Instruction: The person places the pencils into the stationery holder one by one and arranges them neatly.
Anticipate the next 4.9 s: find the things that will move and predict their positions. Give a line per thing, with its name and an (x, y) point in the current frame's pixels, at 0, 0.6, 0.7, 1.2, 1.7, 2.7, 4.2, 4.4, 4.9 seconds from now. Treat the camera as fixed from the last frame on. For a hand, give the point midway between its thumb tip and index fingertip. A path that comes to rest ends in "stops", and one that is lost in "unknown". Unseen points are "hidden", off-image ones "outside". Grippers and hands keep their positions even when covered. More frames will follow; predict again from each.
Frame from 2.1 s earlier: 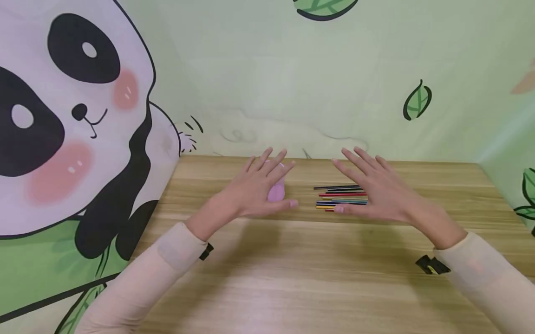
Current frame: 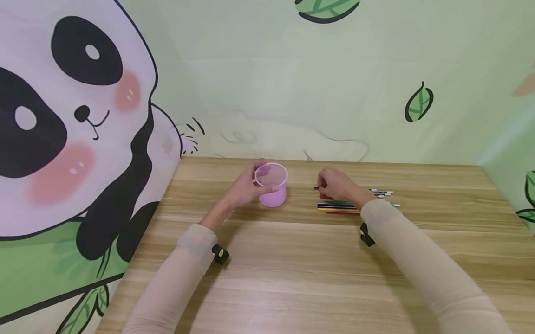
black-and-white striped pencil: (351, 189) (348, 189) (347, 187) (336, 168) (316, 148) (272, 175) stops
right hand: (313, 187) (313, 184) (312, 180) (316, 155) (309, 133) (270, 156) (303, 170) (317, 178) (325, 186)

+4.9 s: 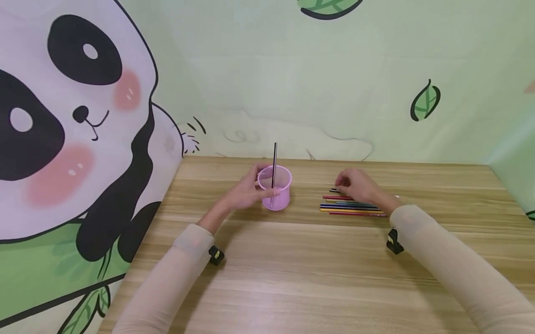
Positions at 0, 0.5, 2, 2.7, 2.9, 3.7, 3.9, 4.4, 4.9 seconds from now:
black-and-white striped pencil: (361, 191) (361, 192) (346, 170) (301, 146) (293, 147) (281, 175) stops
right hand: (328, 186) (329, 186) (323, 157) (298, 126) (291, 129) (279, 157) (279, 157) (279, 157) (299, 165)

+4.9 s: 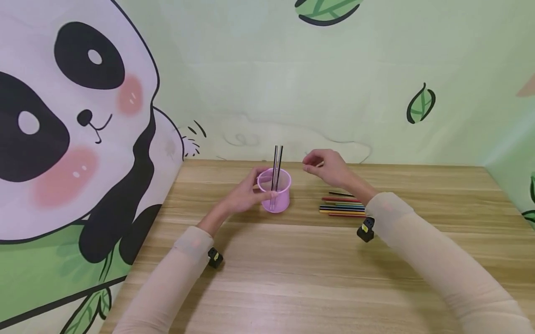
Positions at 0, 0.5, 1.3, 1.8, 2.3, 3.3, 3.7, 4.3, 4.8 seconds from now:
dark pencil: (358, 197) (358, 197) (360, 197) (360, 197) (360, 195) (327, 169) (312, 157) (293, 150) (285, 170)
right hand: (298, 167) (322, 184) (328, 191) (327, 191) (327, 189) (312, 154) (309, 138) (296, 130) (285, 149)

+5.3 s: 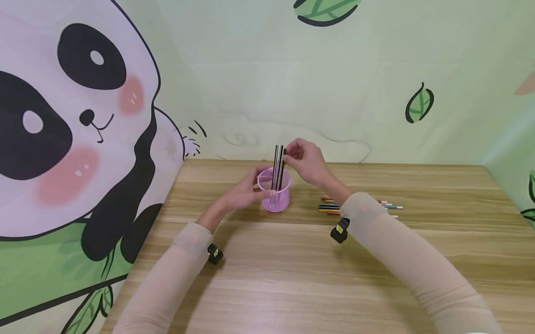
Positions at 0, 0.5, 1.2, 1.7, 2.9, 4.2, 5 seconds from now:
red pencil: (353, 199) (353, 199) (353, 199) (353, 199) (353, 198) (315, 161) (288, 152)
right hand: (281, 157) (281, 160) (306, 177) (315, 194) (315, 194) (313, 138) (293, 126)

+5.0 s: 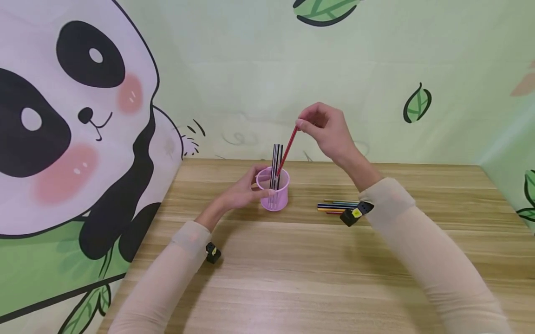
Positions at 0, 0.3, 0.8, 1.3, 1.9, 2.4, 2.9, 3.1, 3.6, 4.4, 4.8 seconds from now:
red pencil: (287, 151) (277, 167) (273, 172) stops
right hand: (292, 125) (281, 141) (273, 154) (270, 158) (284, 161) (310, 182) (319, 195) stops

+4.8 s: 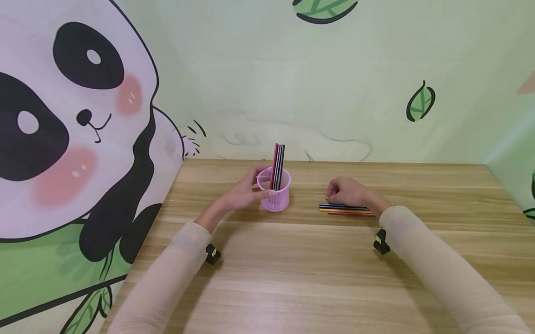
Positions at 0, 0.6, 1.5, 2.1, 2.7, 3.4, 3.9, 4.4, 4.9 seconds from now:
golden yellow pencil: (357, 202) (355, 199) (319, 164) (300, 147) (289, 171) (285, 174) stops
right hand: (320, 196) (319, 193) (308, 141) (306, 123) (290, 146) (283, 159) (291, 173) (316, 192) (328, 199)

